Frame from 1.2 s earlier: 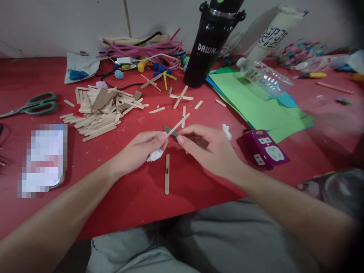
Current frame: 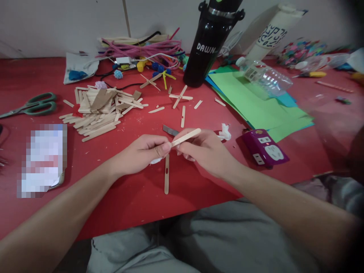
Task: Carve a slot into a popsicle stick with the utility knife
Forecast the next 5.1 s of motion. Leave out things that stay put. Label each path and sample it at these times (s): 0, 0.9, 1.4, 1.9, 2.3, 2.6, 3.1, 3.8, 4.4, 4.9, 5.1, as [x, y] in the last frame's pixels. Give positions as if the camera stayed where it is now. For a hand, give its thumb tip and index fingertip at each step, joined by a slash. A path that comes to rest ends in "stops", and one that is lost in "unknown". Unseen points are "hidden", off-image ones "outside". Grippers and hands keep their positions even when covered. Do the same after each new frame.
wooden popsicle stick: [184, 138] [184, 138] [185, 142] [176, 131] [172, 128] [175, 132] [176, 136] [171, 140] [173, 142] [171, 147] [171, 147]
crumpled white tissue: [156, 161] [155, 161] [154, 162] [151, 155] [150, 155] [153, 156] [156, 161] stops
left hand: [174, 144]/[160, 158] [176, 145]/[161, 158] [176, 149]/[159, 160] [165, 134]/[152, 149] [163, 132]/[147, 147] [167, 135]/[154, 152] [172, 143]/[160, 158] [169, 141]/[157, 155] [171, 140]/[156, 157] [171, 133]/[155, 155] [172, 133]/[155, 156]
right hand: [177, 147]/[174, 147] [175, 146]/[172, 149] [177, 149]/[175, 151] [181, 151]/[184, 159] [193, 125]/[193, 136] [180, 140]/[181, 144] [177, 141]/[176, 147] [177, 144]/[171, 144] [178, 147]/[174, 151] [177, 151]/[178, 157] [178, 150]/[180, 160]

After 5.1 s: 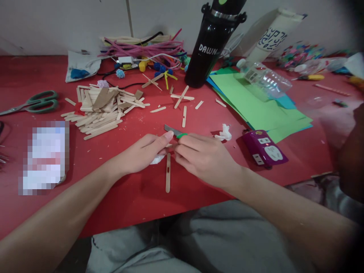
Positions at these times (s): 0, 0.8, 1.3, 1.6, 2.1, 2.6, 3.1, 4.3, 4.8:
wooden popsicle stick: [172, 146] [176, 142] [175, 139] [174, 142] [175, 143] [174, 143] [174, 143] [155, 124] [159, 128]
green utility knife: [180, 135] [180, 135] [180, 135] [180, 135] [180, 135] [180, 135] [180, 135] [188, 136] [179, 143]
left hand: [174, 132]/[157, 155] [173, 137]/[155, 152] [172, 139]/[158, 154] [172, 140]/[158, 153] [172, 139]/[160, 154] [173, 138]/[158, 154] [172, 137]/[158, 152] [145, 127]/[144, 133] [150, 130]/[147, 137]
right hand: [180, 149]/[181, 159] [188, 138]/[187, 144] [180, 142]/[180, 137] [177, 145]/[181, 142] [179, 146]/[180, 148] [178, 145]/[180, 146] [181, 145]/[179, 148] [183, 141]/[183, 137] [176, 147]/[169, 142]

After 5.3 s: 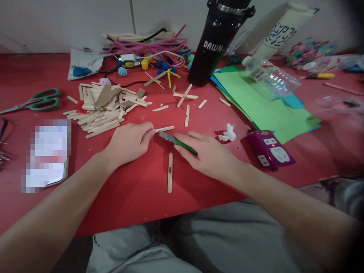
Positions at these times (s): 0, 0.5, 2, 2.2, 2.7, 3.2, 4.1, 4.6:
wooden popsicle stick: [162, 130] [163, 131] [164, 137] [164, 137] [166, 138] [165, 137] [164, 133] [165, 131]
green utility knife: [181, 144] [182, 144] [187, 147] [186, 148] [186, 148] [189, 146] [189, 140] [185, 147]
right hand: [178, 146]/[173, 140] [179, 147]/[173, 142] [184, 149]/[169, 140] [183, 149]/[171, 141] [185, 150]/[178, 147] [183, 148]/[175, 146] [186, 140]/[194, 152] [181, 141]/[189, 153]

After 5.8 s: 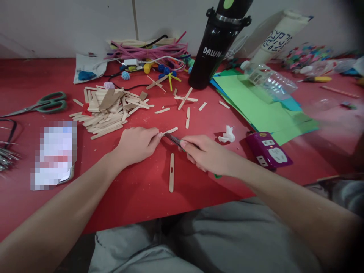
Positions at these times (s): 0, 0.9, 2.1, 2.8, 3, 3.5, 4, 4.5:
wooden popsicle stick: [167, 133] [166, 132] [167, 132] [162, 124] stops
green utility knife: [184, 148] [184, 145] [182, 146] [187, 137] [189, 138] [184, 138] stops
left hand: [161, 135]/[153, 141] [160, 134]/[154, 141] [160, 133]/[153, 141] [155, 128]/[150, 136] stops
right hand: [181, 143]/[189, 154] [181, 141]/[191, 154] [181, 144]/[192, 156] [187, 142]/[179, 135] [188, 144]/[177, 134] [187, 142]/[173, 129] stops

